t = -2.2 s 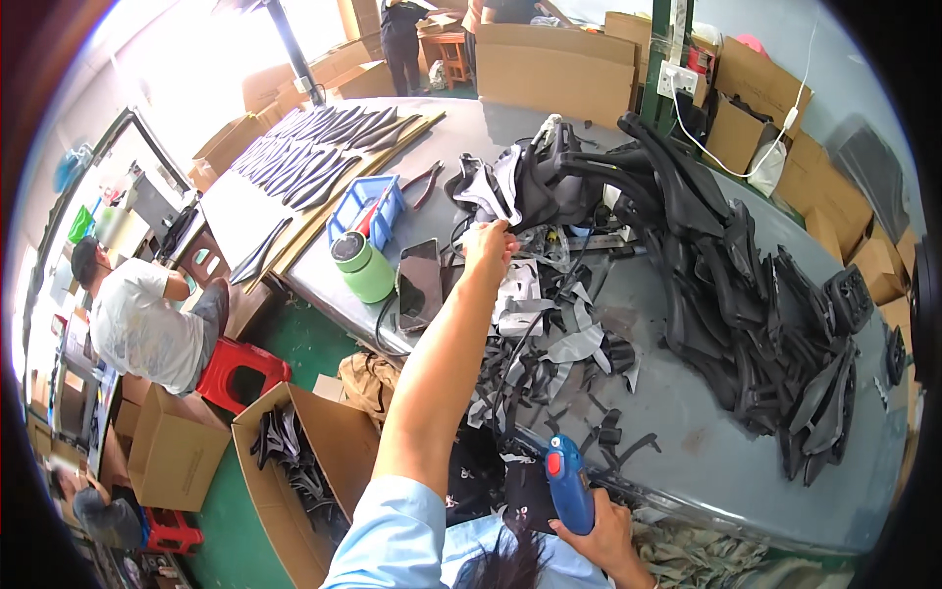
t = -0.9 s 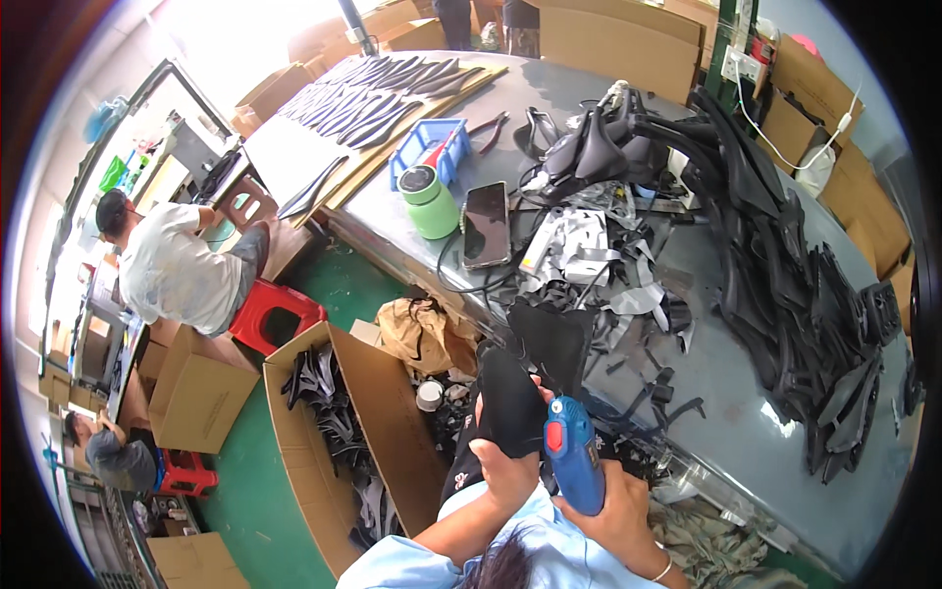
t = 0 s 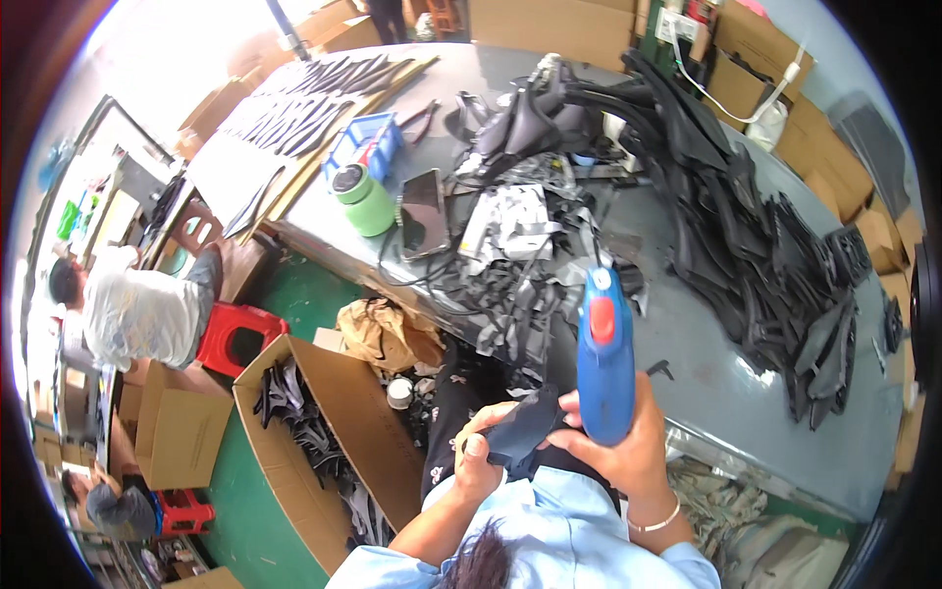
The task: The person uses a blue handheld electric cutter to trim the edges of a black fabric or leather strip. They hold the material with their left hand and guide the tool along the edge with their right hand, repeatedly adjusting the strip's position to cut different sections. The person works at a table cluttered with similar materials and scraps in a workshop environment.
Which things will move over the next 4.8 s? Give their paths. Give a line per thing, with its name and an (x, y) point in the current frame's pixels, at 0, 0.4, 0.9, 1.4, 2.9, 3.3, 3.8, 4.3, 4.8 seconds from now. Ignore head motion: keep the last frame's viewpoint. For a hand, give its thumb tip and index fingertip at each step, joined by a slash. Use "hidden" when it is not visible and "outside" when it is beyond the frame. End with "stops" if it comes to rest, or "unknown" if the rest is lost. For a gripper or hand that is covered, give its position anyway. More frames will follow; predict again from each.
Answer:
blue handheld electric cutter: (605, 356) (649, 328) (647, 329) (631, 334) (538, 435) (540, 438) (533, 441) (525, 450) (525, 459)
black saddle-shaped leather piece: (524, 430) (538, 420) (487, 434) (468, 441) (352, 421) (351, 430) (348, 436) (361, 339) (418, 380)
left hand: (469, 442)/(518, 404) (552, 504)/(571, 470) (467, 425)/(518, 393) (464, 434)/(508, 387) (430, 394)/(446, 348) (420, 404)/(405, 359) (450, 404)/(444, 365) (450, 412)/(475, 379) (496, 411)/(496, 383)
right hand: (553, 435)/(595, 388) (588, 393)/(620, 365) (585, 398)/(616, 360) (566, 400)/(609, 373) (547, 487)/(569, 445) (545, 490)/(568, 447) (533, 496)/(561, 454) (541, 496)/(559, 458) (523, 518)/(551, 477)

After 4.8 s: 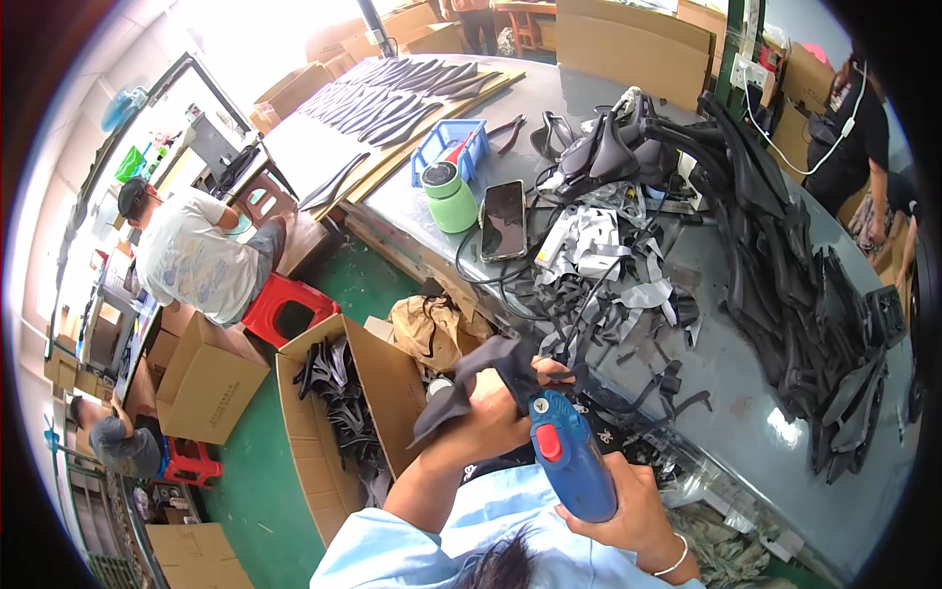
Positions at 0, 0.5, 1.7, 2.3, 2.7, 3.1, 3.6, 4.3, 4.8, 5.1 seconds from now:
black saddle-shaped leather piece: (486, 368) (487, 406) (442, 421) (411, 363) (412, 362) (414, 364) (441, 365) (472, 383) (471, 398) (474, 394)
left hand: (552, 407)/(557, 381) (548, 434)/(555, 406) (525, 392)/(526, 362) (503, 398)/(511, 379) (503, 408)/(516, 389) (508, 420)/(521, 399) (529, 416)/(539, 385) (471, 384)/(447, 352) (490, 397)/(474, 363) (501, 395)/(500, 360)
right hand: (558, 514)/(591, 477) (564, 505)/(605, 467) (578, 495)/(607, 458) (591, 496)/(610, 470) (593, 497)/(610, 470) (584, 498)/(601, 471) (562, 499)/(583, 468) (554, 500)/(588, 464) (552, 497)/(586, 463) (566, 494)/(593, 462)

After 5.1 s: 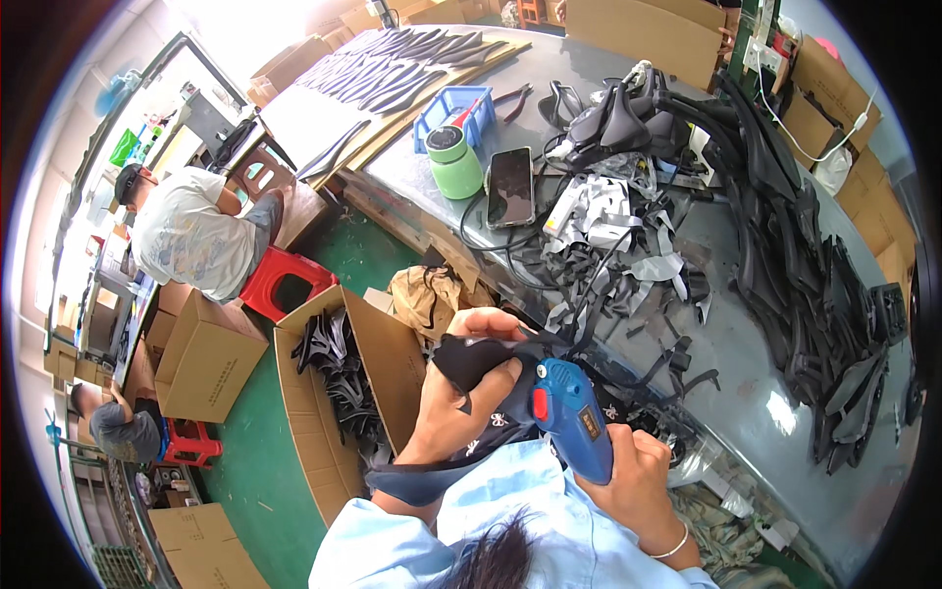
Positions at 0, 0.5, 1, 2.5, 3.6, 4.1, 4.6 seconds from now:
blue handheld electric cutter: (573, 420) (565, 432) (680, 335) (590, 422) (581, 429) (603, 418) (612, 410)
black saddle-shaped leather piece: (483, 365) (508, 385) (550, 396) (431, 329) (438, 346) (372, 452) hidden
left hand: (512, 366)/(511, 329) (532, 412)/(545, 380) (575, 447)/(605, 404) (481, 370)/(496, 338) (436, 368)/(442, 355) (380, 469)/(389, 465) (581, 214)/(577, 199)
right hand: (575, 472)/(603, 439) (573, 476)/(598, 444) (622, 394)/(650, 373) (592, 466)/(617, 435) (582, 467)/(605, 438) (588, 466)/(620, 437) (595, 453)/(630, 432)

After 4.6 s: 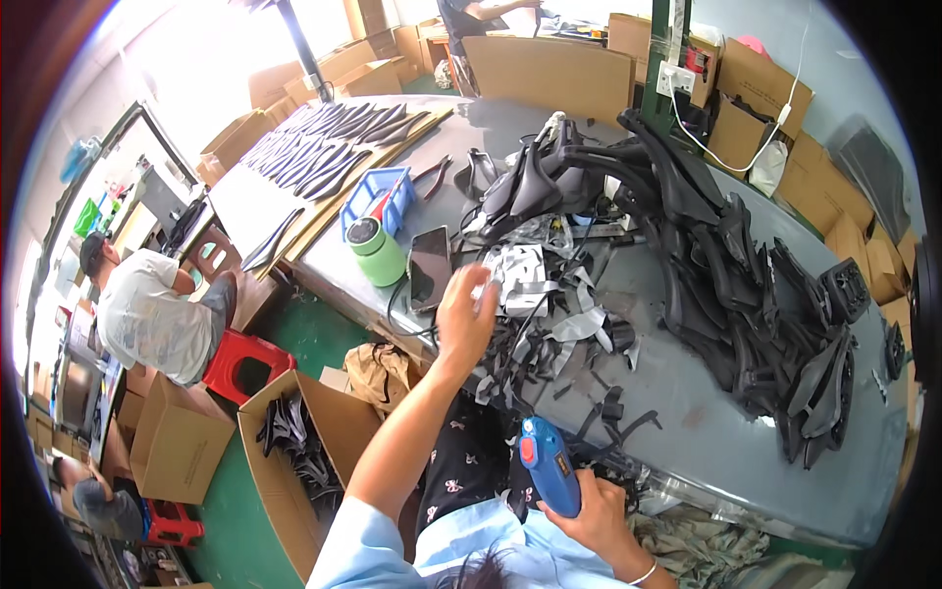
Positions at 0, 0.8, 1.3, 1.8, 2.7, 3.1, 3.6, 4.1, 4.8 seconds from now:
blue handheld electric cutter: (551, 467) (619, 440) (646, 412) (537, 475) (638, 397) (545, 477) (515, 492) (517, 489) (609, 395)
black saddle-shaped leather piece: (527, 188) (492, 234) (558, 474) (496, 428) (522, 494) (473, 452) (476, 429) (495, 423) (515, 466)
left hand: (493, 289)/(487, 275) (432, 238)/(438, 229) (522, 443)/(534, 432) (465, 429)/(472, 412) (486, 473)/(495, 456) (446, 446)/(441, 422) (451, 447)/(440, 426) (472, 459)/(468, 431) (545, 518)/(548, 510)
right hand: (541, 509)/(572, 484) (586, 477)/(622, 463) (601, 458)/(636, 433) (532, 517)/(565, 486) (598, 443)/(628, 426) (530, 523)/(560, 487) (516, 534)/(541, 503) (517, 532)/(539, 493) (559, 454)/(589, 427)

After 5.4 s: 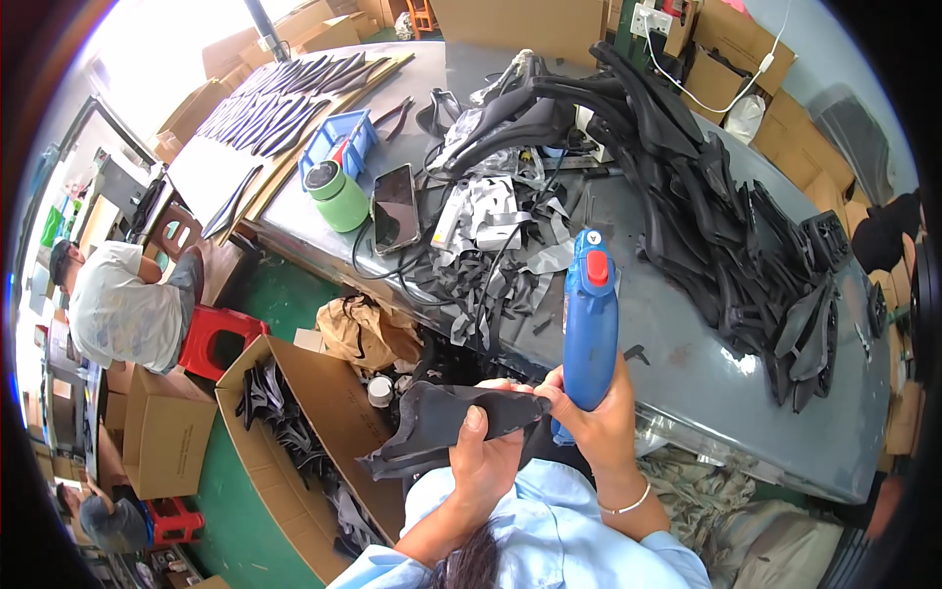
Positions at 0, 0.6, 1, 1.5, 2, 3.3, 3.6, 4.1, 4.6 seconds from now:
blue handheld electric cutter: (590, 321) (566, 357) (506, 431) (505, 430) (507, 422) (496, 437) (491, 439) (497, 436) (489, 415)
black saddle-shaped leather piece: (456, 421) (397, 424) (358, 432) (363, 437) (329, 418) (335, 329) (367, 345) (406, 384) (412, 391)
left hand: (468, 412)/(500, 380) (421, 399)/(445, 358) (364, 422)/(377, 358) (384, 411)/(394, 358) (416, 379)/(409, 345) (423, 400)/(444, 372) (450, 394)/(460, 366) (489, 402)/(493, 385) (425, 418)/(463, 348)
right hand: (541, 387)/(573, 361) (520, 422)/(561, 384) (505, 482)/(529, 438) (511, 478)/(532, 433) (520, 469)/(538, 426) (517, 482)/(530, 440) (502, 488)/(520, 447) (492, 504)/(520, 457) (486, 476)/(511, 424)

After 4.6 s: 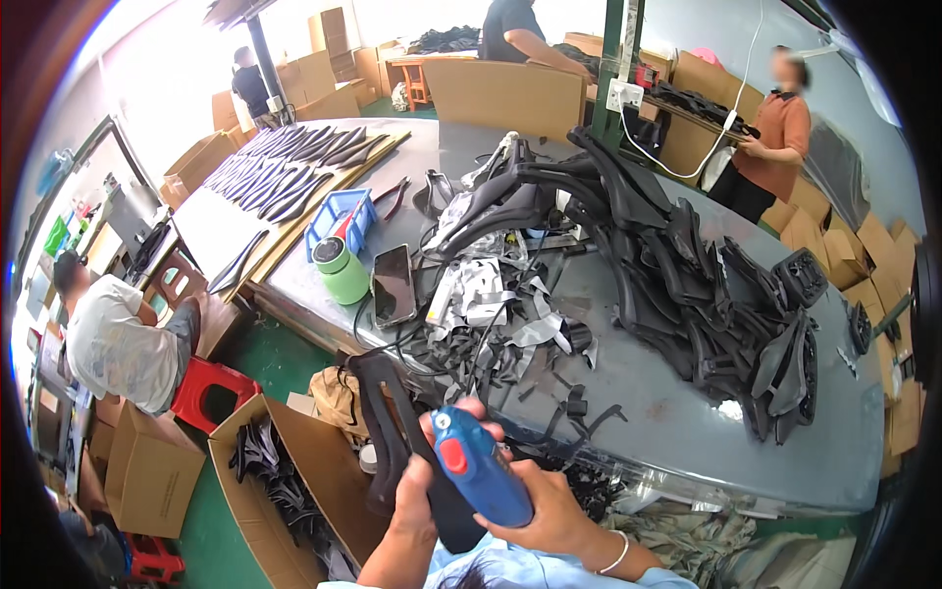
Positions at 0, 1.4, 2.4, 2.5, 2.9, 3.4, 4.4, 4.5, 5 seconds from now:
blue handheld electric cutter: (480, 468) (506, 480) (499, 499) (497, 499) (484, 496) (489, 487) (481, 485) (481, 485) (481, 499)
black saddle-shaped leather piece: (412, 445) (349, 480) (333, 432) (335, 436) (353, 429) (377, 436) (380, 455) (383, 453) (409, 459)
left hand: (424, 466)/(457, 409) (438, 452)/(444, 426) (433, 473)/(442, 452) (435, 473)/(443, 450) (445, 464)/(449, 436) (358, 430)/(344, 398) (404, 451)/(390, 418) (410, 451)/(396, 415) (436, 475)/(441, 440)
right hand: (478, 522)/(500, 475) (508, 530)/(534, 487) (521, 528)/(532, 500) (520, 529)/(529, 501) (505, 529)/(515, 500) (505, 528)/(517, 494) (499, 523)/(510, 489) (499, 523)/(510, 489) (500, 537)/(511, 502)

